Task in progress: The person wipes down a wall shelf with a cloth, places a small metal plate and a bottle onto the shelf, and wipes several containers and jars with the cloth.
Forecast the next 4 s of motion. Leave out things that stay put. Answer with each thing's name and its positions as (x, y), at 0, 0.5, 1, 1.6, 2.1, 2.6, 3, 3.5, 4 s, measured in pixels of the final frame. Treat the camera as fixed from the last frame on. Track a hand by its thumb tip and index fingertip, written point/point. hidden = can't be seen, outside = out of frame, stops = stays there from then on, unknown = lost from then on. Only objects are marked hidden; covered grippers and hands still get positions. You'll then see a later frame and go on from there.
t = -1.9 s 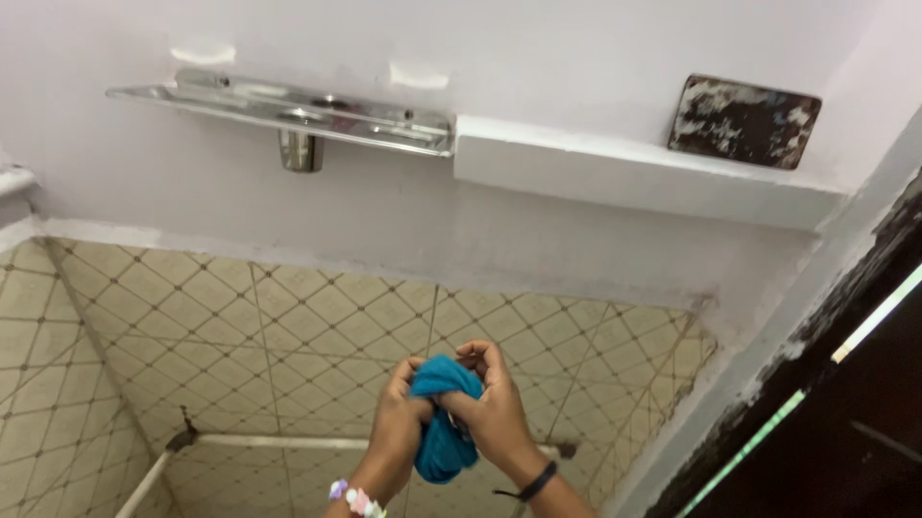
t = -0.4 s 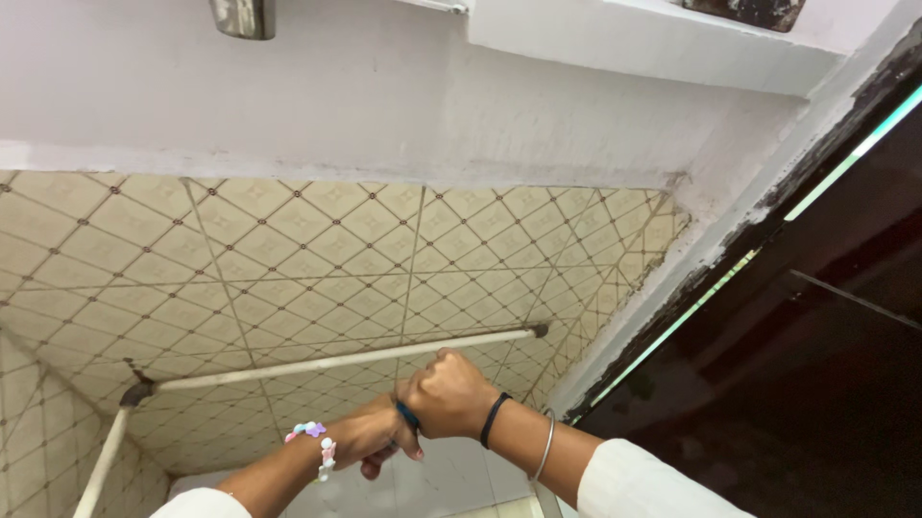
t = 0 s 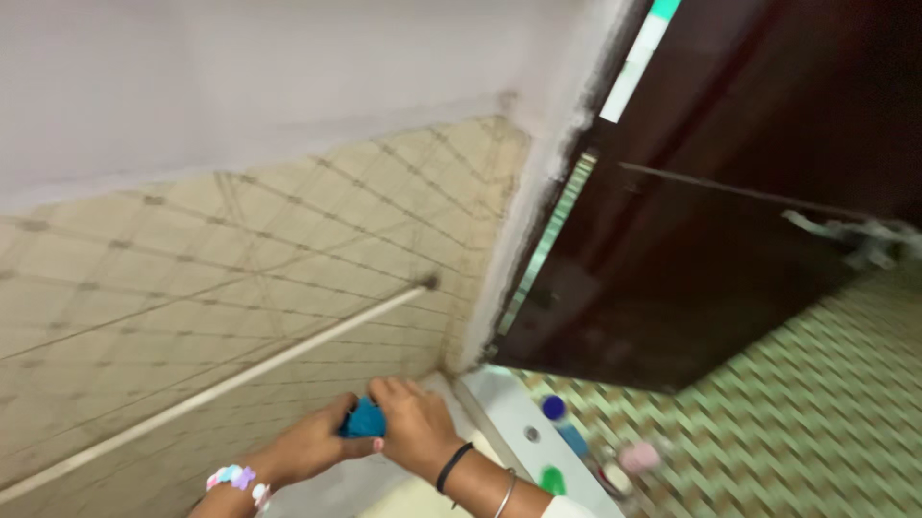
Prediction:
teal cloth: (364, 420) (426, 419) (315, 378) (467, 377) (690, 461) (698, 449) (683, 437) (664, 491) (644, 461)
left hand: (379, 446)/(364, 414) (398, 424)/(404, 399) (311, 410)/(304, 408) (464, 393)/(468, 365) (682, 425)/(692, 418) (686, 413)/(691, 420) (669, 426)/(672, 423) (645, 442)/(649, 436) (625, 441)/(631, 438)
right hand: (372, 436)/(375, 401) (416, 454)/(423, 451) (317, 390)/(334, 366) (478, 393)/(478, 365) (690, 456)/(680, 445) (721, 447)/(712, 452) (689, 427)/(699, 415) (668, 476)/(675, 482) (635, 467)/(655, 461)

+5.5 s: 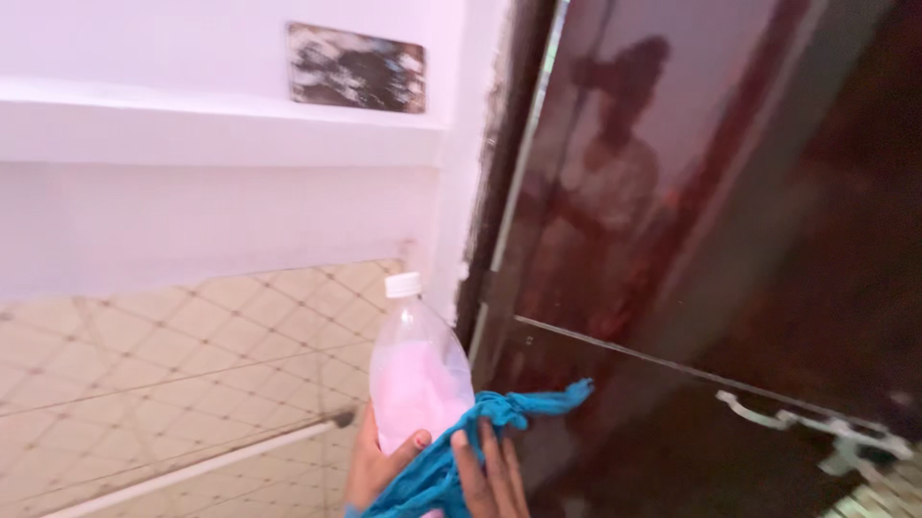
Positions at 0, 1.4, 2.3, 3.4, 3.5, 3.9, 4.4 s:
teal cloth: (458, 458) (225, 410) (2, 490) (10, 506) outside (26, 453) outside
plastic bottle of pink liquid: (421, 396) (147, 498) outside outside outside (18, 491) (11, 464)
left hand: (426, 432)/(400, 385) outside/(170, 471) outside outside/(26, 467) outside outside/(39, 420) outside/(13, 411)
right hand: (443, 477)/(462, 428) (225, 384)/(167, 379) outside/(1, 396) (15, 495)/outside outside/(24, 499) (29, 404)/(8, 327) (135, 501)/(143, 463)

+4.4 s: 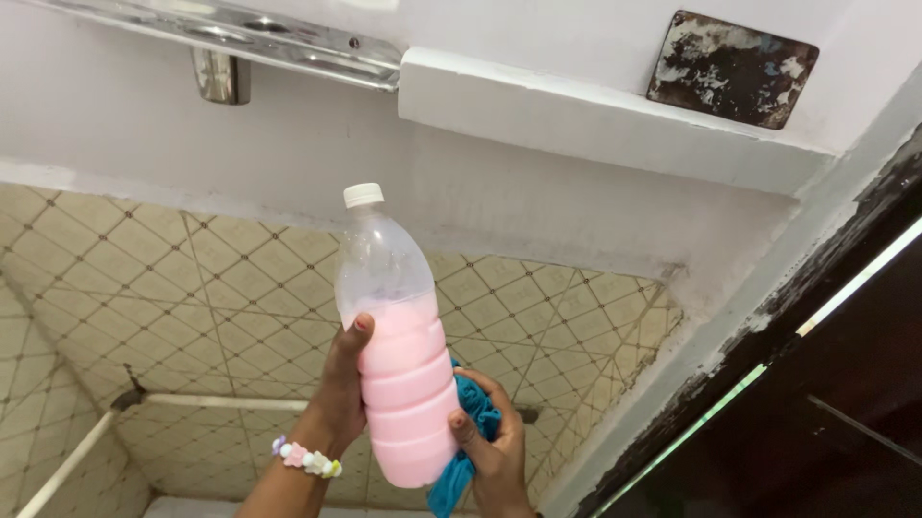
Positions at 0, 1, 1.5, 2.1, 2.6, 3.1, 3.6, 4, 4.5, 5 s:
teal cloth: (470, 432) (447, 420) (440, 409) (423, 411) (513, 386) (460, 450) (466, 465) (486, 439) (492, 383) (505, 393)
plastic bottle of pink liquid: (396, 345) (363, 343) (342, 337) (374, 324) (446, 370) (409, 355) (392, 350) (411, 369) (430, 364) (430, 374)
left hand: (360, 322)/(400, 307) (348, 340)/(353, 299) (352, 327)/(316, 306) (389, 317)/(338, 296) (444, 390)/(432, 319) (421, 348)/(381, 315) (397, 334)/(357, 308) (401, 359)/(391, 323) (425, 377)/(420, 331) (394, 383)/(437, 362)
right hand: (464, 412)/(459, 380) (435, 409)/(428, 384) (415, 423)/(439, 383) (374, 460)/(391, 412) (498, 319)/(476, 300) (435, 426)/(452, 414) (427, 458)/(445, 443) (463, 399)/(450, 386) (462, 384)/(492, 332) (496, 377)/(499, 347)

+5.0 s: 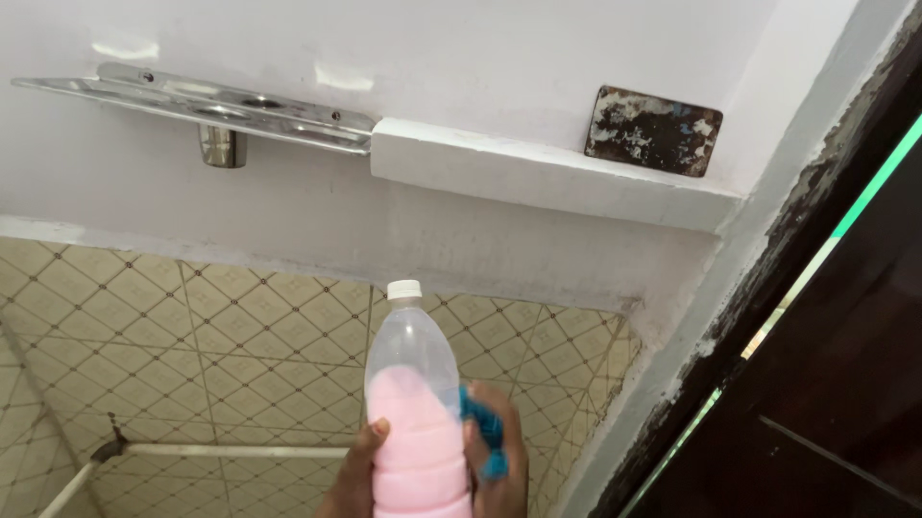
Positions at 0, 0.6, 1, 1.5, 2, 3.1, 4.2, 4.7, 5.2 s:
teal cloth: (486, 429) (468, 448) (482, 356) (500, 444) (563, 447) (702, 219) (692, 235) (587, 341) (418, 433)
plastic bottle of pink liquid: (415, 417) (423, 427) (437, 441) (425, 388) (554, 344) (722, 97) stops
left hand: (380, 428)/(421, 406) (439, 428)/(409, 377) (451, 472)/(427, 381) (418, 405)/(418, 336) (544, 294)/(546, 276) (667, 177)/(660, 138) (693, 205)/(681, 165) (583, 327)/(577, 314) (419, 353)/(427, 364)
right hand: (475, 414)/(478, 386) (443, 441)/(466, 415) (461, 357)/(476, 329) (478, 444)/(477, 428) (548, 403)/(539, 348) (677, 170)/(718, 145) (699, 203)/(699, 204) (602, 336)/(597, 318) (439, 440)/(449, 415)

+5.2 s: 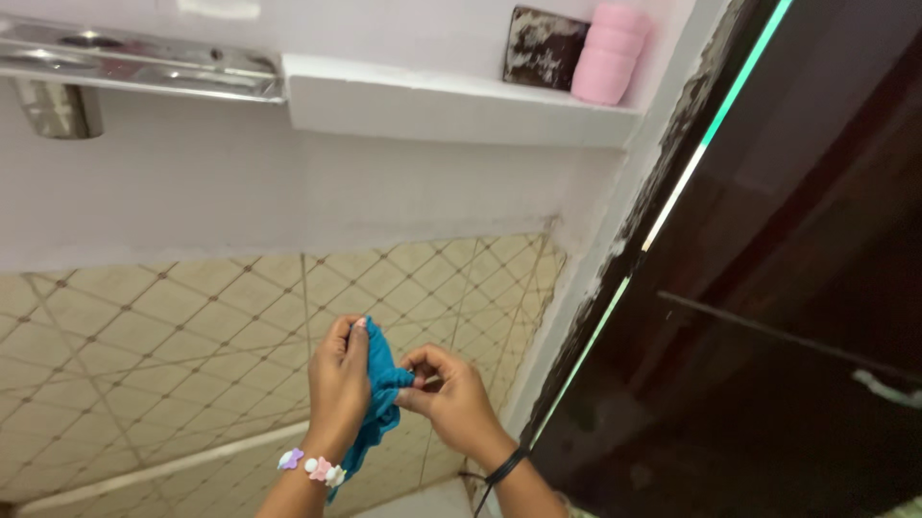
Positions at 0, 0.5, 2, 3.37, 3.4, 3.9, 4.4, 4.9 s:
teal cloth: (375, 396) (396, 453) outside (639, 514) (637, 517) outside outside outside
left hand: (361, 320)/(369, 328) (372, 382)/(371, 386) outside (640, 487)/(641, 487) (639, 490)/(640, 490) outside outside outside
right hand: (396, 396)/(401, 371) (428, 424)/(442, 398) outside (648, 515)/(650, 488) outside/(650, 493) outside outside outside

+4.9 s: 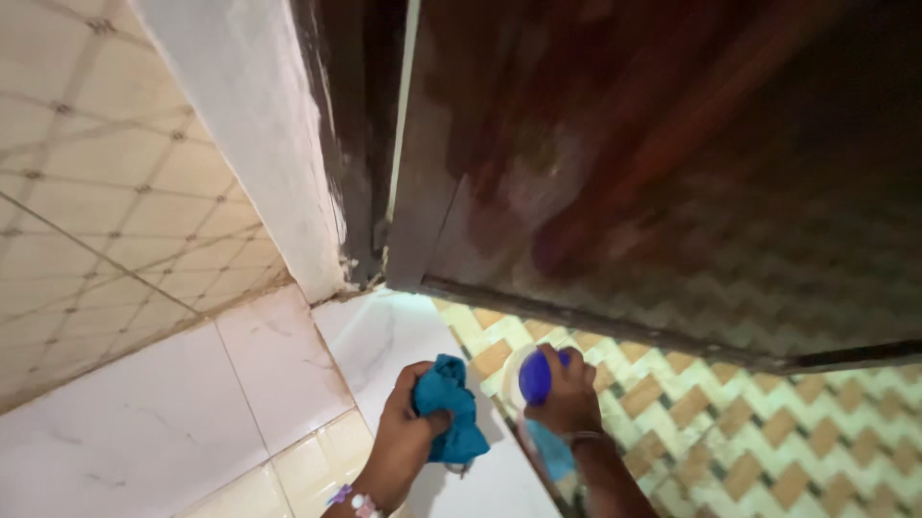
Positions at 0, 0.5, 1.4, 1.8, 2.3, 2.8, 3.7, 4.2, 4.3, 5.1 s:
teal cloth: (449, 410) (308, 458) hidden hidden hidden hidden hidden hidden hidden hidden
white jar with blue lid: (533, 378) outside hidden hidden hidden hidden hidden hidden hidden hidden
left hand: (447, 421)/(440, 376) (313, 503)/(306, 426) unknown
right hand: (532, 411)/(541, 346) outside unknown

